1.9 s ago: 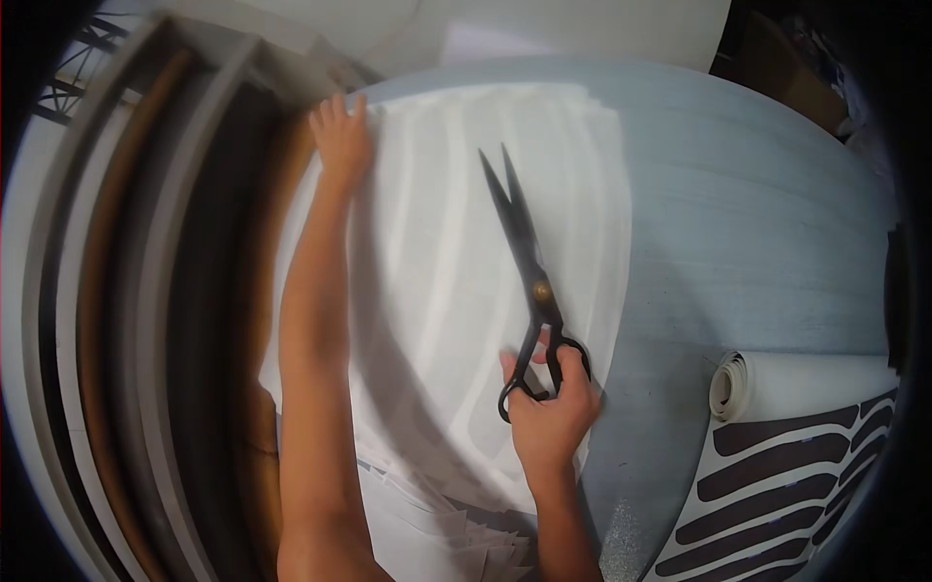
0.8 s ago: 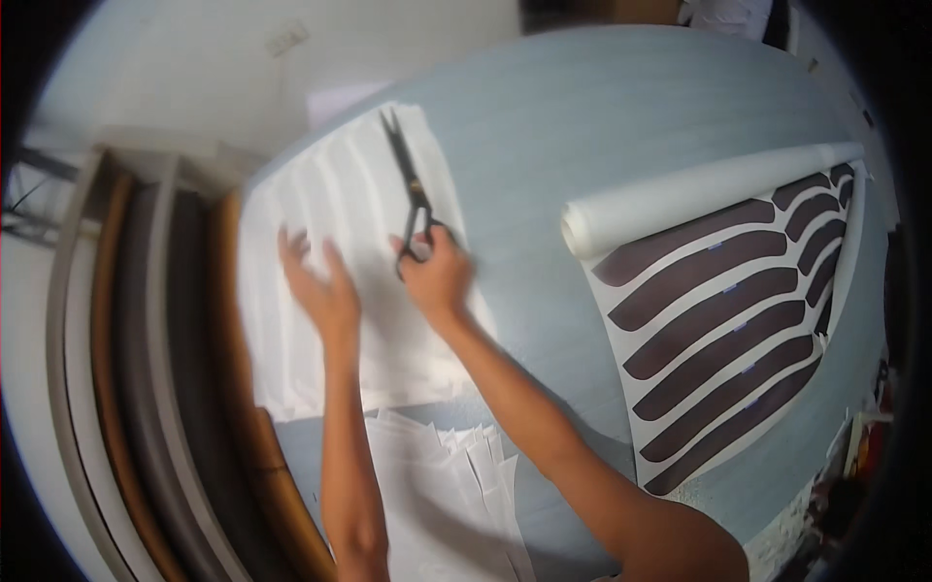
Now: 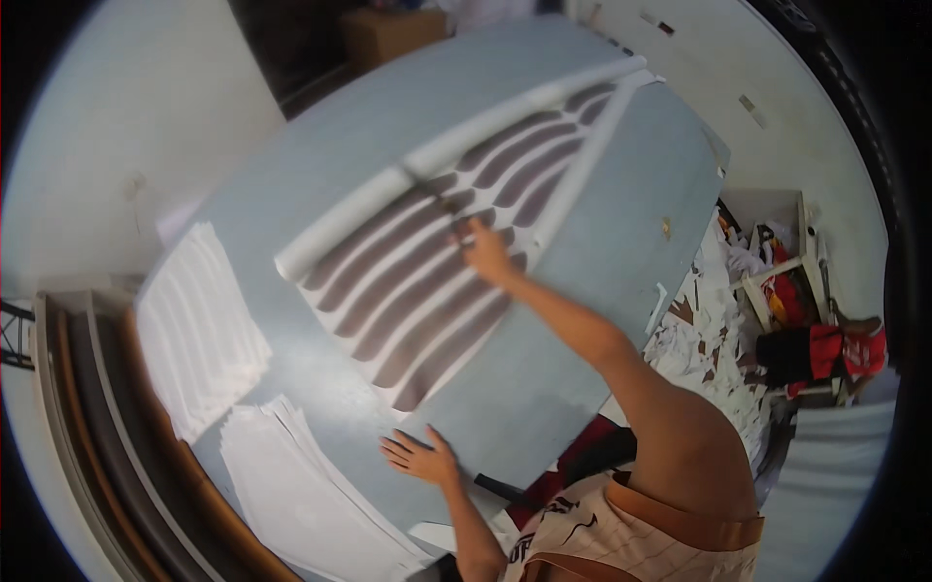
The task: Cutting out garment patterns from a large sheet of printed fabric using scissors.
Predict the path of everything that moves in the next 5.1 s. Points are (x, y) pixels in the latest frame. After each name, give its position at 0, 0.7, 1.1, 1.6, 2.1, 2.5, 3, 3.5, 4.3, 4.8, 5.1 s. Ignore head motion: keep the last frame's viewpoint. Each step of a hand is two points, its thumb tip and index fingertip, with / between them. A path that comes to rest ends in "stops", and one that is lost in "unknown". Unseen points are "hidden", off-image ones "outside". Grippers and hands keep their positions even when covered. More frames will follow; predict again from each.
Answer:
large black scissors: (444, 207) (593, 194) (631, 175) (650, 197) (664, 297) (623, 350) (619, 352) (622, 335) (620, 323) (606, 310) (604, 314)
large rolled sheet printed with brown patterns: (459, 218) (459, 218) (461, 233) (473, 241) (502, 257) (513, 271) (515, 267) (510, 263) (503, 268) stops
left hand: (427, 429)/(394, 433) (522, 319)/(520, 332) (515, 305)/(520, 310) (540, 322)/(541, 325) (591, 322)/(591, 326) (591, 321)/(591, 325) (593, 323)/(593, 327) (591, 323)/(592, 326) (590, 316)/(592, 324) stops
right hand: (455, 241)/(466, 234) (593, 216)/(605, 213) (616, 204)/(628, 205) (631, 212)/(638, 218) (660, 312)/(664, 316) (628, 375)/(634, 380) (622, 376)/(631, 385) (634, 356)/(641, 364) (635, 347)/(645, 351) (622, 333)/(630, 336) (617, 336)/(626, 341)

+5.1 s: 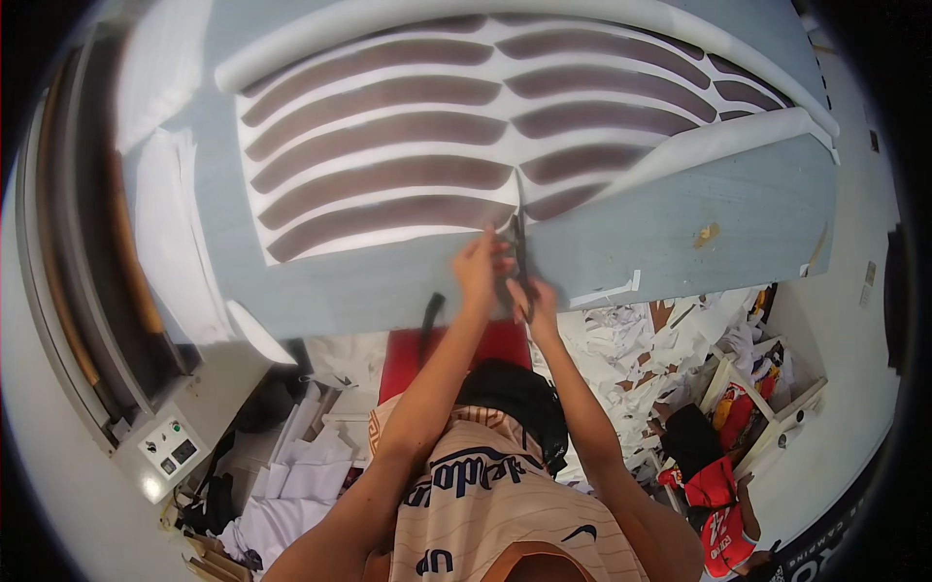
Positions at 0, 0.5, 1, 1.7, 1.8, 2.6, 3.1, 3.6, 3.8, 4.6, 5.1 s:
large black scissors: (520, 244) (512, 244) (513, 225) (512, 182) (511, 181) (490, 141) (478, 121) (469, 96) (472, 97) (630, 218) (749, 150)
large rolled sheet printed with brown patterns: (504, 109) (496, 105) (498, 105) (492, 102) (491, 101) (476, 92) (468, 80) (455, 75) (455, 76) (485, 71) (505, 72)
left hand: (490, 228)/(495, 238) (484, 226)/(486, 234) (486, 229)/(488, 235) (483, 226)/(484, 234) (483, 226)/(484, 234) (474, 225)/(477, 232) (469, 224)/(469, 232) (462, 219)/(464, 227) (460, 219)/(463, 227) (471, 214)/(474, 222) (481, 219)/(485, 224)
right hand: (507, 282)/(516, 296) (499, 277)/(507, 289) (501, 258)/(508, 271) (499, 218)/(509, 234) (499, 217)/(508, 233) (476, 169)/(490, 191) (462, 148)/(477, 166) (450, 117)/(474, 141) (452, 118)/(473, 138) (605, 230)/(602, 247) (710, 123)/(710, 154)

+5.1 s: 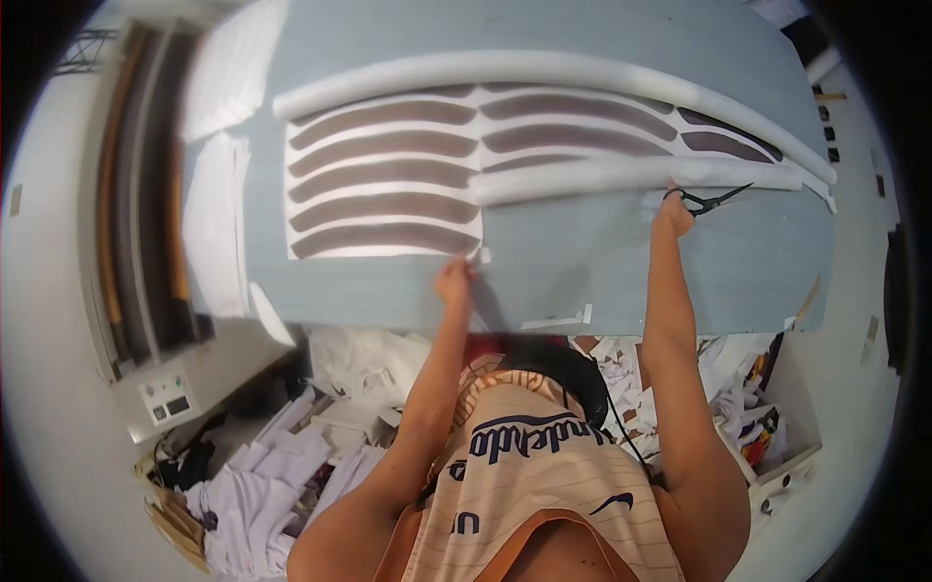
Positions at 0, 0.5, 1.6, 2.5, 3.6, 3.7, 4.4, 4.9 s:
large black scissors: (709, 202) (659, 83) (653, 82) (665, 206) (731, 285) (734, 300) (708, 348) (701, 339)
large rolled sheet printed with brown patterns: (488, 138) (467, 135) (479, 146) (512, 168) (593, 164) (581, 161) (546, 193) (529, 195)
left hand: (459, 255)/(463, 260) (414, 256)/(422, 262) (406, 248)/(411, 255) (400, 272)/(404, 280) (401, 275)/(403, 283) (403, 272)/(405, 280) (392, 320)/(395, 330) (395, 321)/(400, 326)
right hand: (670, 179)/(673, 209) (628, 94)/(642, 103) (654, 114)/(653, 101) (648, 240)/(669, 241) (705, 285)/(707, 292) (712, 290)/(710, 296) (689, 337)/(686, 342) (681, 329)/(678, 331)

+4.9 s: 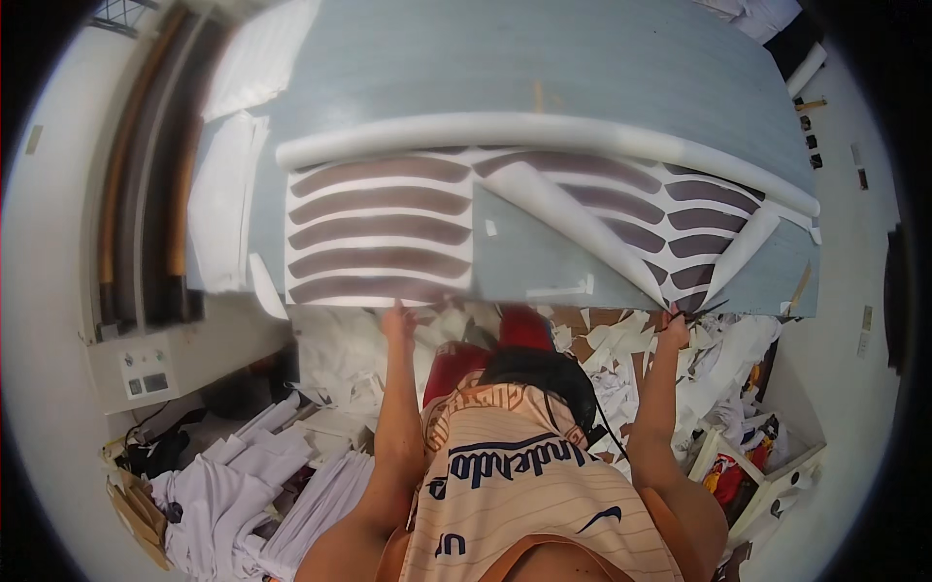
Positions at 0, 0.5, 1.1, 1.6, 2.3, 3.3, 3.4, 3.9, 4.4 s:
large black scissors: (696, 314) (710, 326) (589, 108) (566, 54) (479, 199) (463, 187) (464, 186) (475, 179) (497, 144)
large rolled sheet printed with brown patterns: (524, 178) (515, 176) (517, 144) (507, 113) (472, 119) (456, 137) (457, 136) (466, 136) (456, 119)
left hand: (395, 297)/(401, 303) (394, 294)/(405, 295) (394, 294)/(399, 301) (397, 292)/(400, 297) (412, 294)/(418, 295) (414, 297)/(424, 302) (415, 297)/(424, 303) (420, 297)/(427, 301) (420, 300)/(425, 313)
right hand: (675, 307)/(672, 310) (681, 323)/(684, 333) (582, 129)/(601, 126) (556, 70)/(575, 82) (481, 216)/(490, 237) (457, 208)/(456, 220) (461, 207)/(463, 218) (479, 198)/(477, 212) (511, 151)/(528, 167)

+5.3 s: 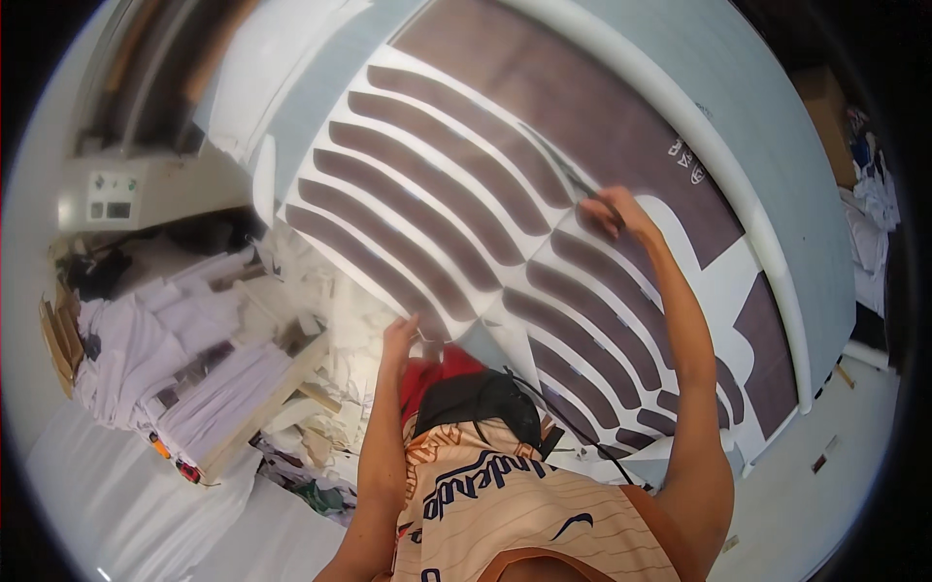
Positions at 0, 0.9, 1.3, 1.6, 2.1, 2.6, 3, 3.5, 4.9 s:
large black scissors: (577, 179) (476, 96) (406, 63) (468, 106) (615, 443) (556, 493) (568, 485) (573, 484) (608, 459)
large rolled sheet printed with brown patterns: (568, 226) (560, 204) (554, 210) (634, 244) (634, 244) (654, 391) (645, 388) (641, 392) (656, 396)
cut panel with six brown curved strips: hidden (423, 202) (415, 198) (404, 183) (376, 144) stops
left hand: (416, 312)/(413, 324) (413, 317)/(420, 321) (415, 318)/(421, 318) (386, 299)/(392, 300) (517, 394)/(514, 371) (583, 448)/(573, 450) (582, 444)/(578, 444) (583, 447)/(579, 446) (585, 454)/(581, 453)
right hand: (582, 201)/(602, 217) (478, 110)/(509, 114) (409, 82)/(439, 86) (461, 136)/(489, 149) (600, 454)/(592, 467) (539, 502)/(529, 507) (556, 494)/(546, 493) (555, 493)/(548, 498) (595, 465)/(587, 468)

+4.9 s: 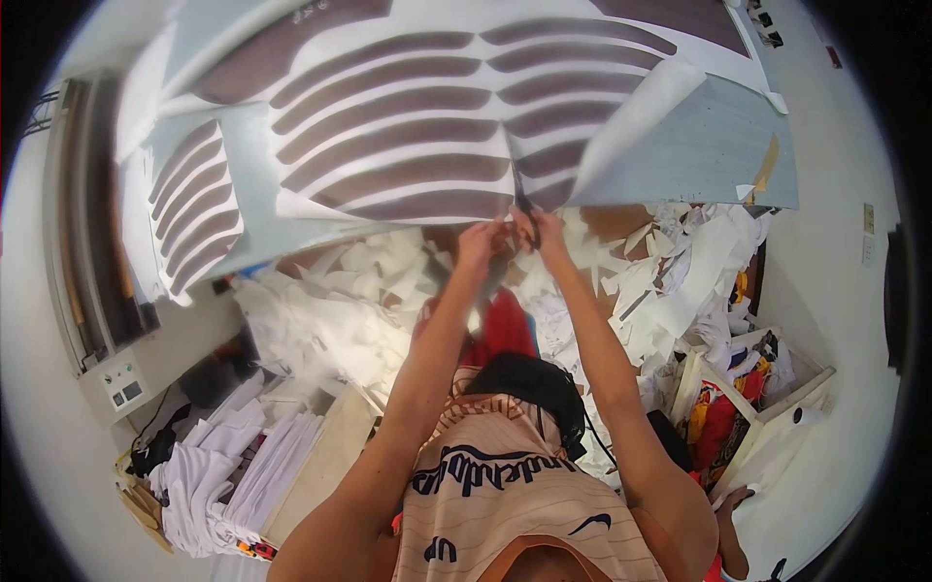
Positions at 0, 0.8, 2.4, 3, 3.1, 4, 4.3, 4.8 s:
large black scissors: (520, 192) (510, 141) (516, 25) (508, 10) (498, 9) (357, 17) (328, 29) (302, 43)
large rolled sheet printed with brown patterns: (473, 95) (476, 69) (454, 19) (460, 3) (460, 1) outside outside outside
left hand: (499, 218)/(502, 224) (502, 217)/(506, 224) (500, 127)/(503, 149) (468, 30)/(477, 28) (472, 31)/(481, 30) (463, 25)/(476, 24) stops
right hand: (515, 213)/(517, 228) (501, 161)/(509, 178) (532, 38)/(557, 47) (537, 18)/(557, 15) (525, 15)/(545, 11) (368, 20)/(389, 8) (339, 30)/(359, 17) (319, 46)/(336, 27)

